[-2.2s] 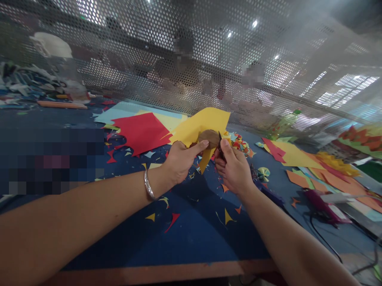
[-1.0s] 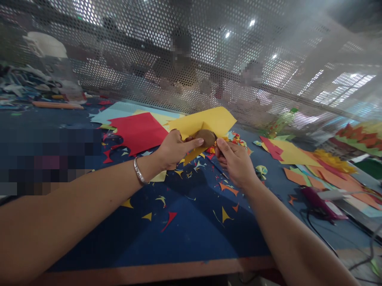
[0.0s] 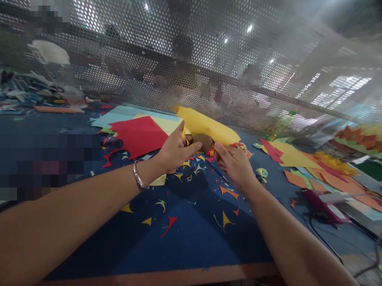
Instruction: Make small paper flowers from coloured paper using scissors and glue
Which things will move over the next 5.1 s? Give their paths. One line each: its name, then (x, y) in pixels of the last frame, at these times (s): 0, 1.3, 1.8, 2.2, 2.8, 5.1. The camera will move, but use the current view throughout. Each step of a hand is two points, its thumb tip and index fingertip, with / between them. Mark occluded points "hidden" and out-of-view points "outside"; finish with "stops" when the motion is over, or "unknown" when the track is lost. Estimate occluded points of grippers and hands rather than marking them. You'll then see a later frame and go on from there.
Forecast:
yellow paper sheet: (208, 126) (210, 134) (209, 133) (206, 123) (204, 130) (220, 137)
large round brown template: (204, 143) (202, 152) (202, 155) (201, 156) (199, 155) (206, 149)
left hand: (208, 145)/(203, 124) (200, 155)/(206, 136) (200, 158)/(208, 138) (197, 161)/(206, 131) (195, 159)/(205, 132) (213, 153)/(211, 149)
right hand: (216, 143)/(217, 162) (212, 150)/(219, 165) (212, 151)/(220, 166) (210, 154)/(218, 168) (211, 155)/(221, 168) (218, 144)/(217, 160)

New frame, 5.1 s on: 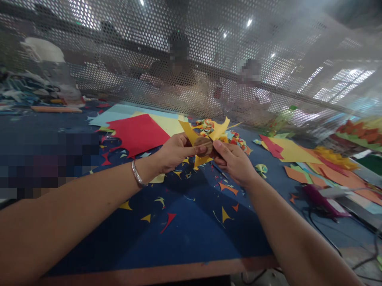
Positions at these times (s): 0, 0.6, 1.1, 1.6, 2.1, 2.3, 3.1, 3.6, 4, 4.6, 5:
yellow paper sheet: (217, 133) (219, 132) (218, 133) (211, 135) (210, 131) (208, 137) (207, 130) (212, 134) (213, 133) (214, 136) (214, 137)
left hand: (210, 149)/(209, 145) (210, 150)/(211, 145) (208, 150)/(210, 144) (207, 148)/(209, 144) (206, 152)/(209, 149) (207, 159)/(207, 156) (204, 139)/(203, 139) (207, 143)/(206, 143) (207, 144)/(206, 145) (206, 143)/(200, 147) (208, 145)/(200, 148)
right hand: (215, 141)/(215, 157) (215, 140)/(216, 156) (216, 140)/(217, 158) (215, 143)/(220, 161) (217, 138)/(218, 155) (206, 150)/(217, 156) (214, 142)/(210, 154) stops

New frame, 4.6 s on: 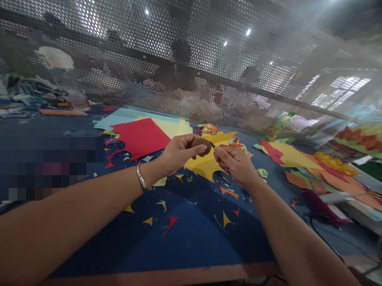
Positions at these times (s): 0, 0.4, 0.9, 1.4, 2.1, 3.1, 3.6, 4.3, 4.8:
yellow paper sheet: (216, 141) (216, 141) (217, 143) (216, 143) (212, 145) (211, 153) stops
large round brown template: (202, 147) (202, 147) (202, 149) (202, 150) (203, 154) (200, 181) (191, 199) stops
small dark scissors: (214, 147) (214, 147) hidden hidden hidden (228, 151) (215, 159) (210, 167) (206, 171)
pointed yellow paper scrap: hidden hidden hidden hidden hidden hidden (191, 168) (190, 154) (162, 188)
left hand: (209, 148)/(203, 151) (210, 149)/(202, 152) (211, 151)/(200, 155) (209, 151)/(197, 156) (211, 156)/(204, 160) (209, 185)/(210, 178) (195, 168)/(197, 159) (188, 157)/(191, 151) (166, 169)/(166, 167)
right hand: (215, 147)/(219, 162) (215, 148)/(221, 163) (214, 150)/(221, 165) (214, 151)/(220, 165) (213, 152)/(218, 166) (215, 149)/(221, 161) (206, 159)/(217, 166) (200, 169)/(210, 169) (199, 175)/(207, 172)

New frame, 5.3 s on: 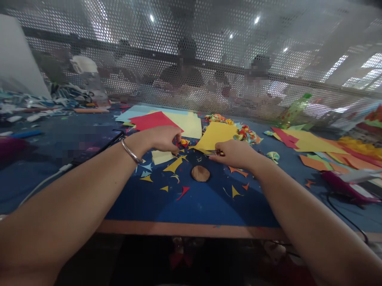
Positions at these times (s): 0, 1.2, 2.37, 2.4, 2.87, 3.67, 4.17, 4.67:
small dark scissors: (216, 153) (223, 159) stops
red paper sheet: (155, 122) (196, 98) (197, 117) (197, 117) (197, 99) (203, 117) (195, 99) (204, 101)
left hand: (176, 150)/(178, 142) (194, 125)/(203, 120) (180, 119)/(176, 121) (180, 119)/(176, 121) (182, 112)/(176, 115) (187, 121)/(184, 118) (186, 112)/(183, 109) (194, 121)/(190, 116)
right hand: (210, 156)/(219, 155) (222, 121)/(216, 139) (219, 134)/(217, 138) (219, 133)/(217, 137) (219, 125)/(220, 134) (218, 132)/(224, 139) (216, 130)/(216, 129) (222, 126)/(230, 131)

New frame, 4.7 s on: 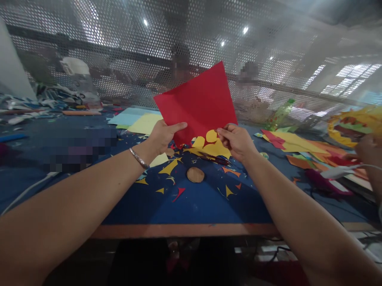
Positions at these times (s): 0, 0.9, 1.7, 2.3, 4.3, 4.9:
small dark scissors: (217, 160) (217, 160) (217, 160) (217, 160) (209, 156) (178, 149)
red paper sheet: (198, 106) (193, 104) (196, 106) (197, 105) (184, 99) (144, 88)
left hand: (189, 124)/(185, 119) (188, 120)/(185, 120) (191, 121)/(187, 121) (192, 120)/(189, 118) (176, 113)/(178, 113) (144, 105)/(142, 100)
right hand: (215, 129)/(223, 134) (209, 132)/(208, 136) (208, 135)/(211, 140) (198, 143)/(201, 149) (213, 159)/(218, 159) (175, 155)/(176, 149)

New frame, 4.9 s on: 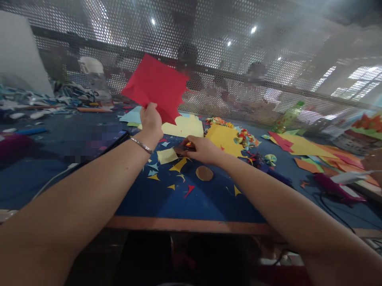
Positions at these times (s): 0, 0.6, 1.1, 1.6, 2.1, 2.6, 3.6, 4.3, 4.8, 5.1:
small dark scissors: (189, 148) (206, 139) (210, 140) (211, 141) (211, 142) (211, 142) (215, 131) (218, 126) stops
red paper sheet: (156, 87) (182, 95) (209, 106) (204, 109) (206, 105) (211, 104) (198, 92) (202, 79) (200, 85) (195, 91)
small round brown template: (180, 150) (198, 137) (198, 139) (196, 138) (195, 138) (196, 137) (201, 129) (204, 129) stops
left hand: (155, 103)/(153, 99) (178, 109)/(183, 110) (201, 124)/(207, 130) (205, 130)/(209, 132) (204, 133)/(205, 132) (202, 126)/(207, 131) (203, 125)/(203, 123) (205, 122)/(206, 119) (203, 123)/(203, 123) (199, 124)/(200, 127)
right hand: (184, 153)/(185, 147) (197, 144)/(199, 135) (205, 146)/(206, 135) (206, 147)/(206, 136) (206, 148)/(206, 136) (205, 147)/(205, 136) (209, 132)/(215, 140) stops

